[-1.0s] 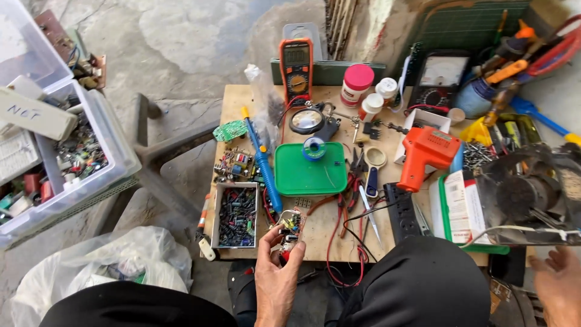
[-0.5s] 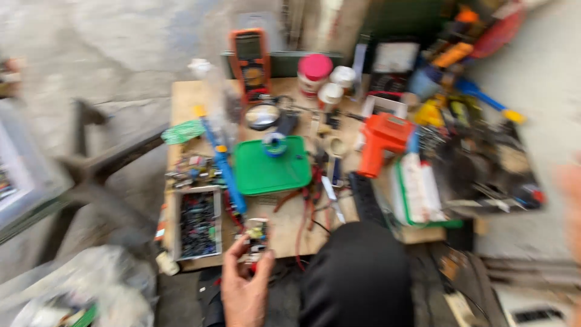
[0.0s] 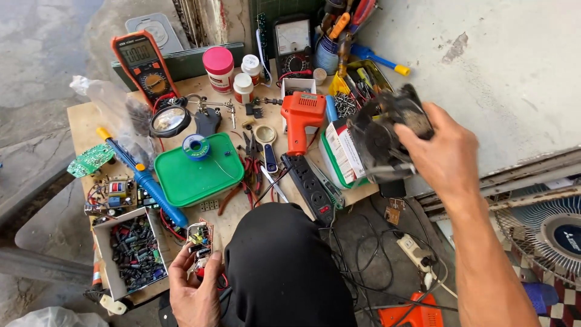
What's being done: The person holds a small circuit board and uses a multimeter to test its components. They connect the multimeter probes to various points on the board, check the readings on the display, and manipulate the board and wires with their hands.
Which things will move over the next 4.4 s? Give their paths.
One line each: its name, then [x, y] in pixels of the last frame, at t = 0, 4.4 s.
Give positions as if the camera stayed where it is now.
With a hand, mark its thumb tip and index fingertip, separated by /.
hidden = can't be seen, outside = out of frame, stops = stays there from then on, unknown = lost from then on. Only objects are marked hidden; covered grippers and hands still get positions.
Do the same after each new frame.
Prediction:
small brown circuit board with yellow transformer and white wires: [200, 243] [218, 261]
red and black test leads with clips: [203, 272] [219, 290]
left hand: [217, 259]/[192, 247] [231, 272]/[203, 253]
right hand: [408, 134]/[424, 107] [282, 261]/[283, 215]

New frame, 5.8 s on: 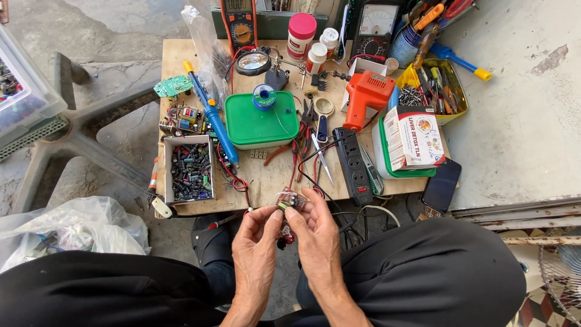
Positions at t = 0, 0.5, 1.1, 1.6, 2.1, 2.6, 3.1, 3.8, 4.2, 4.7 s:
small brown circuit board with yellow transformer and white wires: [290, 202] [273, 197] [246, 195] [253, 182] [246, 181] [242, 186] [244, 192] [237, 190] [237, 190] [232, 185]
red and black test leads with clips: [285, 236] [276, 222] [242, 212] [248, 181] [246, 189] [242, 192] [248, 197] [239, 195] [240, 191] [233, 185]
left hand: [276, 218]/[278, 210] [259, 212]/[263, 205] [240, 218]/[240, 202] [242, 200]/[245, 185] [237, 200]/[231, 188] [235, 206]/[231, 189] [237, 212]/[237, 202] [229, 207]/[218, 196] [228, 208]/[217, 196] [227, 203]/[213, 195]
right hand: [290, 216]/[299, 189] [280, 211]/[286, 186] [260, 209]/[258, 184] [274, 186]/[266, 172] [268, 191]/[258, 188] [254, 206]/[255, 192] [254, 212]/[258, 196] [257, 205]/[254, 198] [254, 207]/[253, 198] [250, 202]/[249, 193]

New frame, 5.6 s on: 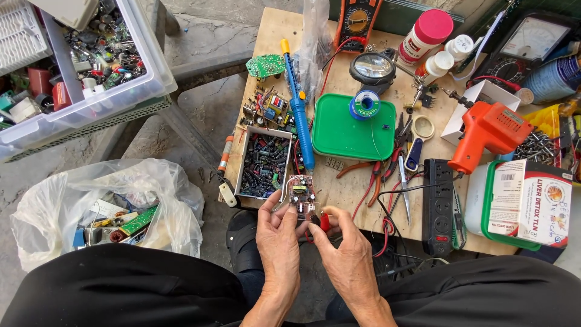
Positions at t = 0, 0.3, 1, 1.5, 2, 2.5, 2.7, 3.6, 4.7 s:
small brown circuit board with yellow transformer and white wires: [301, 194] [302, 195] [304, 194] [313, 194] [315, 197] stops
red and black test leads with clips: [324, 223] [324, 227] [315, 237] stops
left hand: [293, 210]/[281, 193] [294, 210]/[282, 192] [300, 211]/[288, 189] [309, 215]/[301, 191] stops
right hand: [312, 233]/[325, 213] [314, 232]/[319, 222] [331, 231]/[336, 212] [334, 222]/[339, 208] [336, 221]/[340, 211] [338, 224]/[340, 216] [340, 224]/[338, 221] [339, 225]/[343, 217] [336, 228]/[341, 218]

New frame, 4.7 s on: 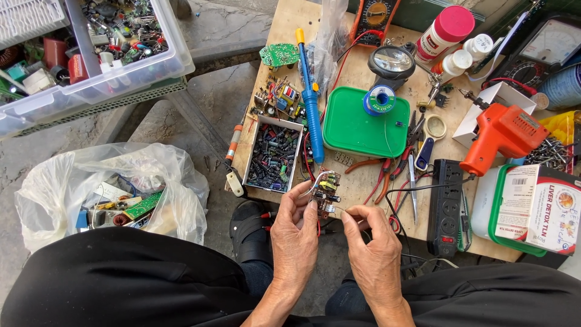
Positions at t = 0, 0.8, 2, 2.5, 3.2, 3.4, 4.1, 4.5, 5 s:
small brown circuit board with yellow transformer and white wires: [326, 193] [325, 193] [328, 190] [281, 106] [286, 97] stops
narrow green-backed circuit board with colored wires: hidden hidden hidden [311, 153] [311, 153] [311, 153] [311, 153] [317, 185] [346, 180]
red and black test leads with clips: [324, 230] [324, 230] hidden [322, 206] [326, 185] [322, 186] [324, 197] [322, 185] [322, 185]
left hand: [316, 208]/[311, 184] [317, 209]/[312, 184] [318, 212]/[314, 184] [279, 120]/[276, 105] [301, 139]/[300, 126] [302, 182]/[301, 167] [314, 180]/[306, 179] [326, 193]/[317, 196] [368, 223]/[365, 214]
right hand: [344, 222]/[349, 212] [334, 230]/[340, 209] [341, 213]/[334, 211] [334, 208]/[324, 205] [321, 185]/[335, 179] [319, 189]/[329, 185] [336, 204]/[338, 199] [349, 198]/[330, 201] [366, 185]/[357, 173]

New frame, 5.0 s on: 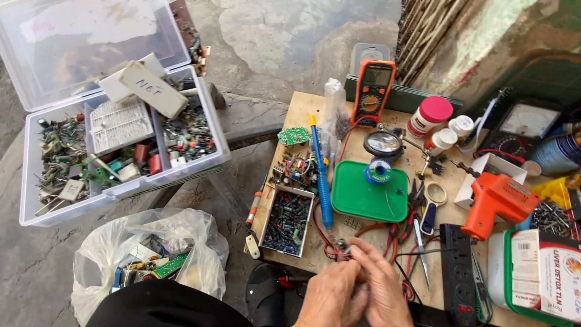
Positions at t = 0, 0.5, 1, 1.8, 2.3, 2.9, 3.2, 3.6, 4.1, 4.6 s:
narrow green-backed circuit board with colored wires: [341, 249] [327, 247] [334, 250] [350, 276] [356, 275] [360, 278] [357, 286] [360, 278] [346, 280] [334, 283]
left hand: [362, 292]/[358, 283] [317, 244]/[327, 234] [313, 253]/[326, 233] [335, 272]/[348, 261] [343, 277]/[355, 266] [344, 276]/[359, 266] [342, 274]/[359, 266] [347, 277]/[360, 266] [330, 274]/[347, 265] [328, 271]/[343, 258]
right hand: [359, 253]/[351, 242] [341, 268]/[341, 239] [358, 259]/[352, 250] [369, 252]/[366, 248] [365, 251]/[364, 246] [366, 250]/[364, 247] [365, 251]/[365, 248] [366, 251]/[364, 246] [384, 247]/[377, 238] [364, 260]/[360, 248]

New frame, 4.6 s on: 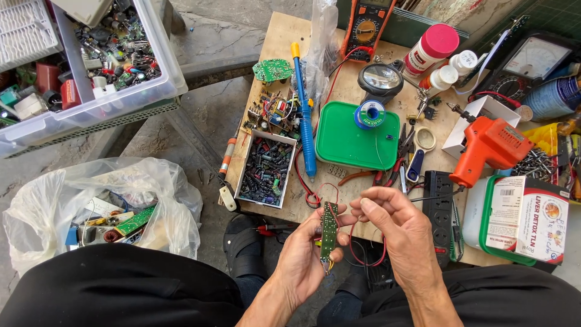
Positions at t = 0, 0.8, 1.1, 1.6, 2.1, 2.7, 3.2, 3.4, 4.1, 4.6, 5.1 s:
narrow green-backed circuit board with colored wires: [329, 232] [332, 226] [333, 228] [337, 236] [337, 233] [348, 237] [361, 245] [356, 247] [325, 219] stops
left hand: [325, 220]/[341, 206] [316, 205]/[336, 206] [325, 206]/[350, 223] [330, 212]/[352, 232] [327, 216]/[349, 227] [339, 219]/[369, 229] [356, 232]/[366, 239] [355, 234]/[366, 229] [327, 211]/[324, 211] [315, 202]/[325, 204] [314, 200]/[322, 205]
right hand: [367, 209]/[363, 196] [349, 223]/[348, 222] [356, 216]/[353, 205] [371, 204]/[364, 182] [359, 215]/[354, 202] [376, 200]/[373, 194] [390, 194]/[390, 185] [385, 197]/[384, 177] [348, 248]/[345, 230] [357, 238]/[352, 226] [362, 233]/[357, 225]

